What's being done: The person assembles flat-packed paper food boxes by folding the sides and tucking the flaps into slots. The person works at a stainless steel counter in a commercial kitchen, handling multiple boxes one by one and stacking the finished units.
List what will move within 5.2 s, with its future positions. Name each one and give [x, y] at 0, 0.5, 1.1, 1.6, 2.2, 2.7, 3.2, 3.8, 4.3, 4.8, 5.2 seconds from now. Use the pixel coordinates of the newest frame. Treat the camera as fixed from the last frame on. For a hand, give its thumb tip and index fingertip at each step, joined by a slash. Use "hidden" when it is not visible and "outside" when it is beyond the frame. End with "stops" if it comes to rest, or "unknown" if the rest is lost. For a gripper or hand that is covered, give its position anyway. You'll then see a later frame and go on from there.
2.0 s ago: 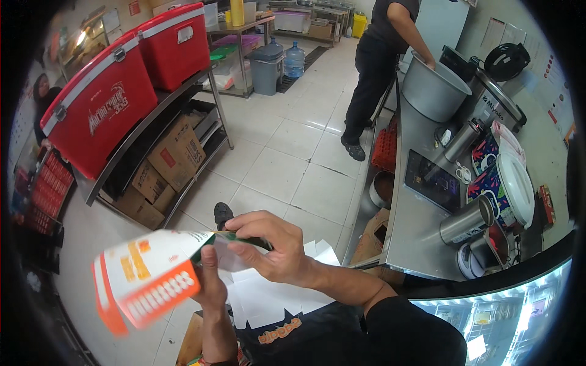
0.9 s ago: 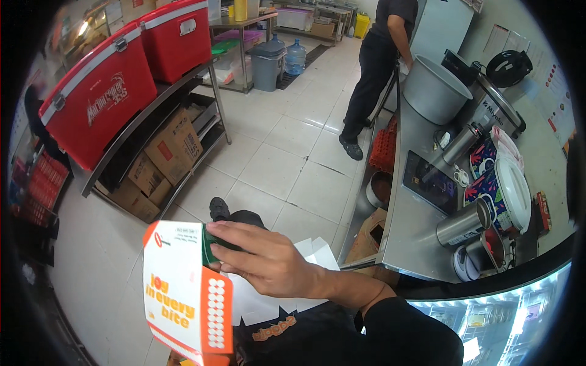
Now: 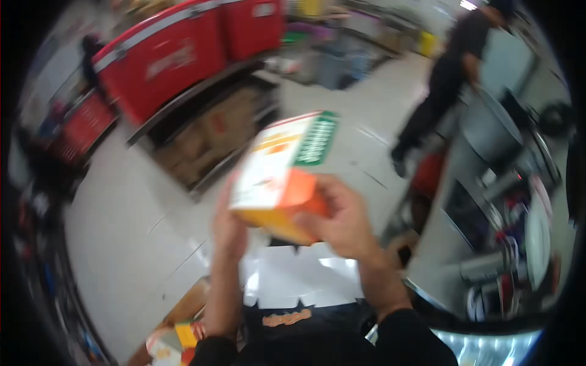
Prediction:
orange, white and green paper food box: [282, 178] [269, 197] [263, 185] [268, 224] [273, 217] [272, 174] [280, 215] [284, 187] [268, 225] [265, 231] [267, 234]
left hand: [230, 194]/[232, 180] [292, 230]/[285, 221] [270, 209]/[270, 201] [257, 213]/[261, 202] [269, 210]/[265, 190] [255, 210]/[250, 191] [256, 248]/[245, 224] [238, 205]/[245, 183] [263, 223]/[260, 214] [278, 251]/[275, 224] [284, 248]/[275, 226]
right hand: [300, 210]/[300, 178] [304, 218]/[301, 218] [290, 203]/[289, 196] [286, 218]/[300, 218] [292, 222]/[298, 218] [286, 221]/[302, 198] [334, 177]/[299, 177] [296, 227]/[290, 217] [302, 224]/[300, 212] [302, 240]/[296, 231] [295, 248]/[293, 240]

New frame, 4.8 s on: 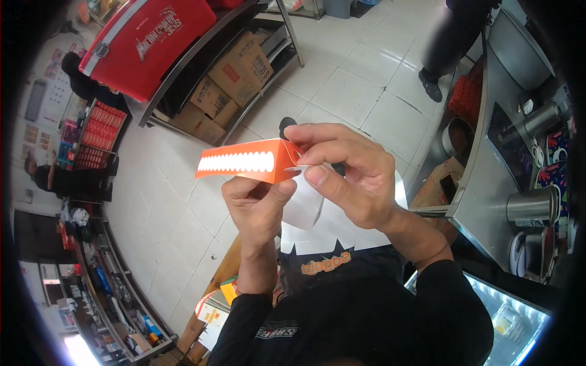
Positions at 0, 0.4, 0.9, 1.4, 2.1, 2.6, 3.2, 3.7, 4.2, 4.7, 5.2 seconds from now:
orange, white and green paper food box: [266, 169] [270, 172] [264, 154] [291, 192] [237, 79] [277, 87] [226, 161] [231, 145] [234, 147] [267, 127] [293, 152]
left hand: [287, 191]/[279, 158] [296, 187]/[281, 161] [274, 175]/[263, 159] [259, 170]/[260, 167] [218, 150]/[200, 149] [302, 162]/[295, 145] [291, 154]/[288, 145] [298, 167]/[294, 154] [296, 168]/[294, 153] [282, 159]/[285, 143] [286, 159]/[279, 141]
right hand: [311, 173]/[303, 163] [306, 185]/[302, 175] [294, 178]/[292, 151] [298, 177]/[288, 165] [327, 138]/[331, 107] [328, 128]/[328, 128] [303, 161]/[290, 140] [301, 168]/[299, 148] [301, 166]/[302, 151] [301, 162]/[299, 149] [325, 139]/[313, 119]

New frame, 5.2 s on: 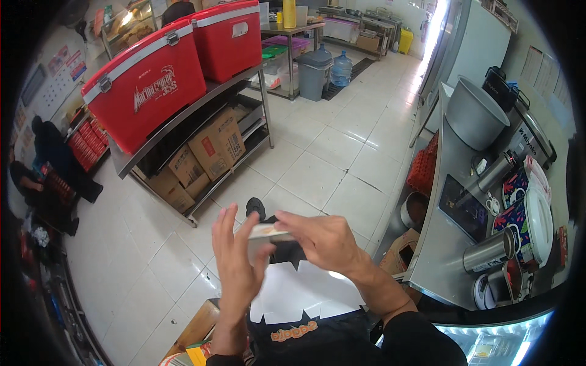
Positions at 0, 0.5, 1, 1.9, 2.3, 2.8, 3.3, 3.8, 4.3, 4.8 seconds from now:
orange, white and green paper food box: [267, 238] [266, 242] [262, 237] [199, 357] [205, 361] hidden hidden hidden hidden hidden
left hand: [260, 242]/[255, 227] [244, 234]/[247, 232] [231, 265]/[218, 225] outside/[186, 362] outside/[195, 361] [210, 251]/[211, 245] [338, 238]/[337, 230] [430, 179]/[426, 170] [458, 178]/[447, 167] [448, 194]/[437, 180]
right hand: [294, 228]/[286, 213] [293, 235]/[286, 228] [309, 237]/[296, 208] [302, 277]/[292, 258] [311, 278]/[309, 253] [383, 248]/[386, 229] [452, 244]/[458, 239] [494, 243]/[525, 247] [492, 240]/[525, 242] [504, 234]/[539, 232]

